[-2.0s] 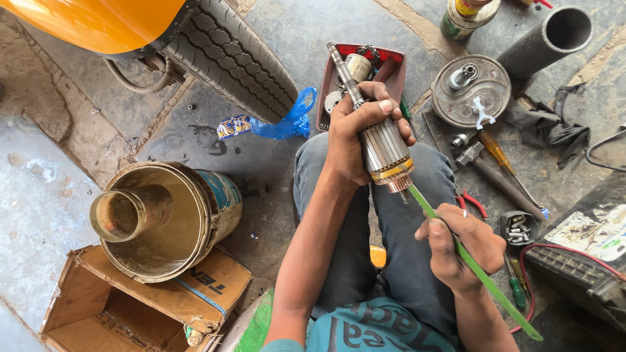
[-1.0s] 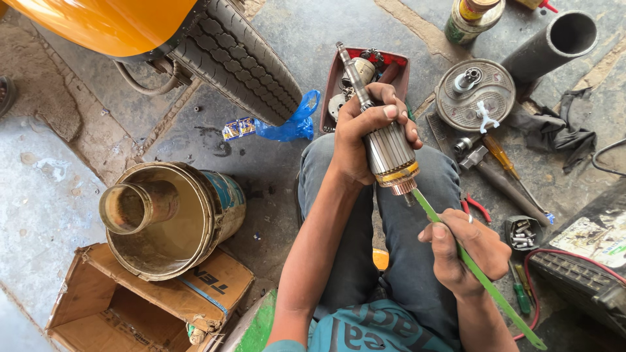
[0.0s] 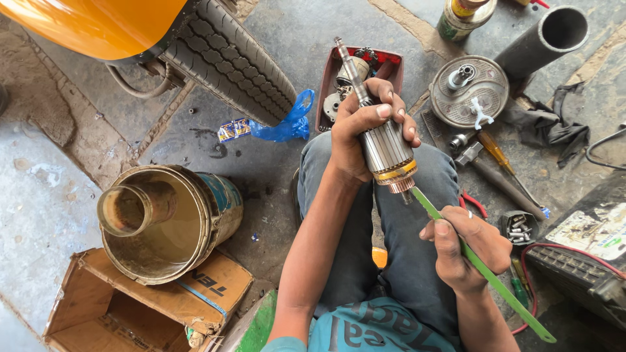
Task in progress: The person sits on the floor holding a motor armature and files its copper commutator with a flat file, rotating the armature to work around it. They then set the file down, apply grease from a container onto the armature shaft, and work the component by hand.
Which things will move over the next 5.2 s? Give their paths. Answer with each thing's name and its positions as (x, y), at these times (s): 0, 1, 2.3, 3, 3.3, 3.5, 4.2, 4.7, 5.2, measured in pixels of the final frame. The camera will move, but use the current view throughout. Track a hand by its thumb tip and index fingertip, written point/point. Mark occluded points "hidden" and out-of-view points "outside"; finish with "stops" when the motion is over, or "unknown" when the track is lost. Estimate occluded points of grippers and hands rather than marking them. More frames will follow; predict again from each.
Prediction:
steel and copper motor armature: (384, 146) (388, 148) (397, 140) (382, 128) (389, 128) (395, 129) (385, 139) stops
flat green hacksaw blade: (481, 266) (481, 267) (482, 262) (448, 226) (460, 233) (488, 240) (475, 258) (471, 255) (478, 261)
left hand: (383, 109)/(386, 98) (384, 114)/(386, 108) (381, 99)/(396, 82) (385, 95)/(372, 76) (387, 94)/(376, 76) (393, 98)/(387, 79) (379, 108)/(399, 86) (380, 109)/(399, 90) (380, 115)/(400, 93)
right hand: (443, 218)/(439, 215) (444, 217)/(438, 213) (448, 211)/(443, 208) (420, 188)/(420, 185) (436, 193)/(433, 189) (455, 197)/(447, 190) (437, 210)/(433, 205) (437, 206)/(433, 204) (439, 213)/(435, 212)

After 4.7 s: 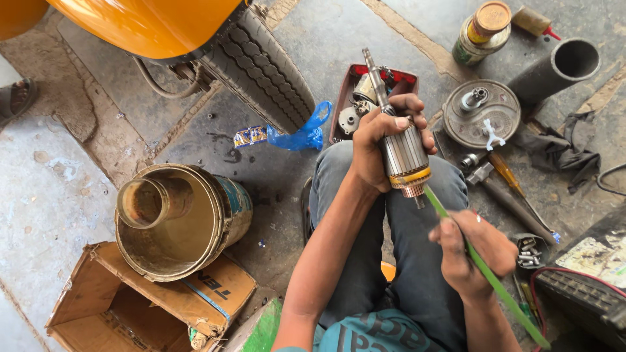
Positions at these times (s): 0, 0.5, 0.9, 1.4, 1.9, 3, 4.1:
flat green hacksaw blade: (483, 267) (489, 274) (483, 276) (476, 278) (490, 280) (481, 274) (485, 275)
left hand: (399, 122)/(417, 106) (399, 127)/(418, 108) (399, 126)/(417, 108) (397, 125)/(416, 109) (397, 129)/(419, 116) (400, 126)/(393, 101) (402, 126)/(397, 107)

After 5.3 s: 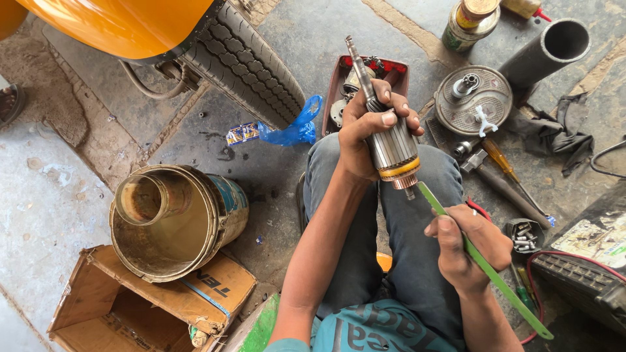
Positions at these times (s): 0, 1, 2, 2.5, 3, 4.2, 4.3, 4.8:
flat green hacksaw blade: (482, 262) (471, 260) (472, 262) (464, 258) (481, 262) (487, 265) (484, 265) (476, 272)
left hand: (388, 118)/(384, 99) (388, 119)/(385, 100) (382, 109)/(378, 101) (380, 113)/(374, 109) (385, 110)/(379, 105) (384, 116)/(383, 111) stops
right hand: (444, 213)/(440, 212) (436, 210)/(433, 209) (430, 211)/(428, 211) (427, 207)/(425, 210) (442, 212)/(439, 212) (450, 217)/(446, 216) (446, 215)/(443, 216) (439, 214)/(437, 216)

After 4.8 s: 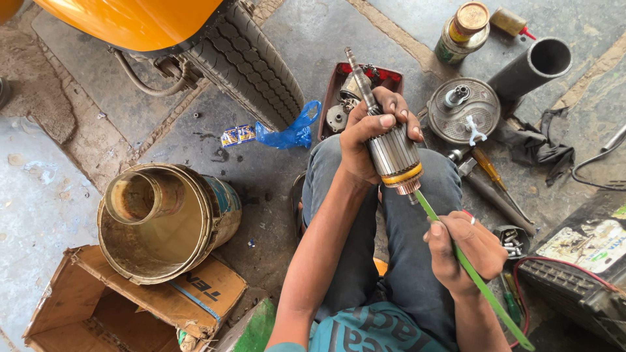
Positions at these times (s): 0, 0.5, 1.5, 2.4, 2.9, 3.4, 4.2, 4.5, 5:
flat green hacksaw blade: (472, 272) (484, 270) (483, 268) (471, 264) (475, 264) (479, 263) (451, 263) (452, 262) (462, 266)
left hand: (387, 119)/(387, 112) (386, 122)/(390, 115) (368, 109)/(390, 115) (343, 101)/(390, 94) (367, 92)/(400, 90) (373, 90)/(387, 97) (377, 97)/(386, 99) stops
right hand: (437, 215)/(435, 217) (447, 222)/(443, 218) (448, 219)/(443, 215) (435, 214)/(434, 210) (439, 212)/(438, 210) (441, 217)/(435, 213) (416, 213)/(417, 211) (418, 213)/(419, 210) (424, 218)/(423, 218)

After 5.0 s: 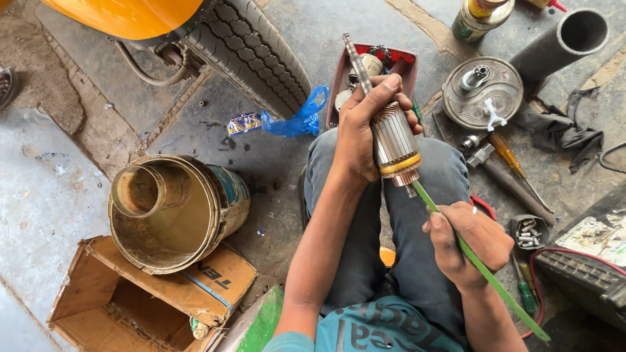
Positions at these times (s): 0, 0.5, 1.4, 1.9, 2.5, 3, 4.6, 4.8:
steel and copper motor armature: (392, 138) (390, 139) (391, 139) (389, 136) (394, 133) (396, 136) (488, 170) (506, 160)
flat green hacksaw blade: (478, 262) (468, 256) (480, 261) (484, 256) (482, 259) (482, 253) (463, 215) (473, 211)
left hand: (388, 82)/(395, 85) (385, 80)/(391, 89) (376, 92)/(389, 95) (373, 91)/(391, 92) (373, 82)/(396, 90) (371, 84)/(398, 92) (254, 231)/(251, 235) (216, 244)/(230, 233)
right hand: (438, 210)/(436, 211) (432, 206)/(431, 206) (438, 207)/(436, 209) (440, 205)/(438, 204) (441, 204)/(438, 207) (444, 202)/(441, 202) (491, 174)/(462, 160) (510, 146)/(478, 151)

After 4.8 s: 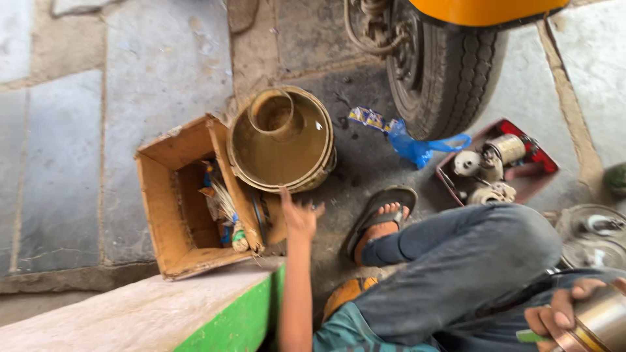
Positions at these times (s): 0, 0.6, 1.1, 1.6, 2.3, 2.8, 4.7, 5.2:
steel and copper motor armature: (600, 319) (596, 327) (604, 336) (604, 333) outside outside hidden hidden
flat green hacksaw blade: (528, 336) hidden hidden hidden outside outside hidden hidden
dirty plastic paint bucket: (281, 140) (282, 118) (278, 80) (281, 88) stops
open brown cardboard box: (201, 198) (201, 198) (201, 198) (201, 198) (264, 197) (280, 200) (314, 193) (314, 193)
left hand: (283, 192)/(290, 192) (292, 153)/(295, 146) (285, 107)/(293, 105) (262, 185)/(229, 172) (326, 223)/(304, 197) (340, 213)/(317, 188) unknown
right hand: (613, 310)/(576, 291) (595, 312)/(558, 311) (564, 313)/(550, 334) (616, 318)/(578, 314) outside/(606, 338) outside/(592, 346) unknown

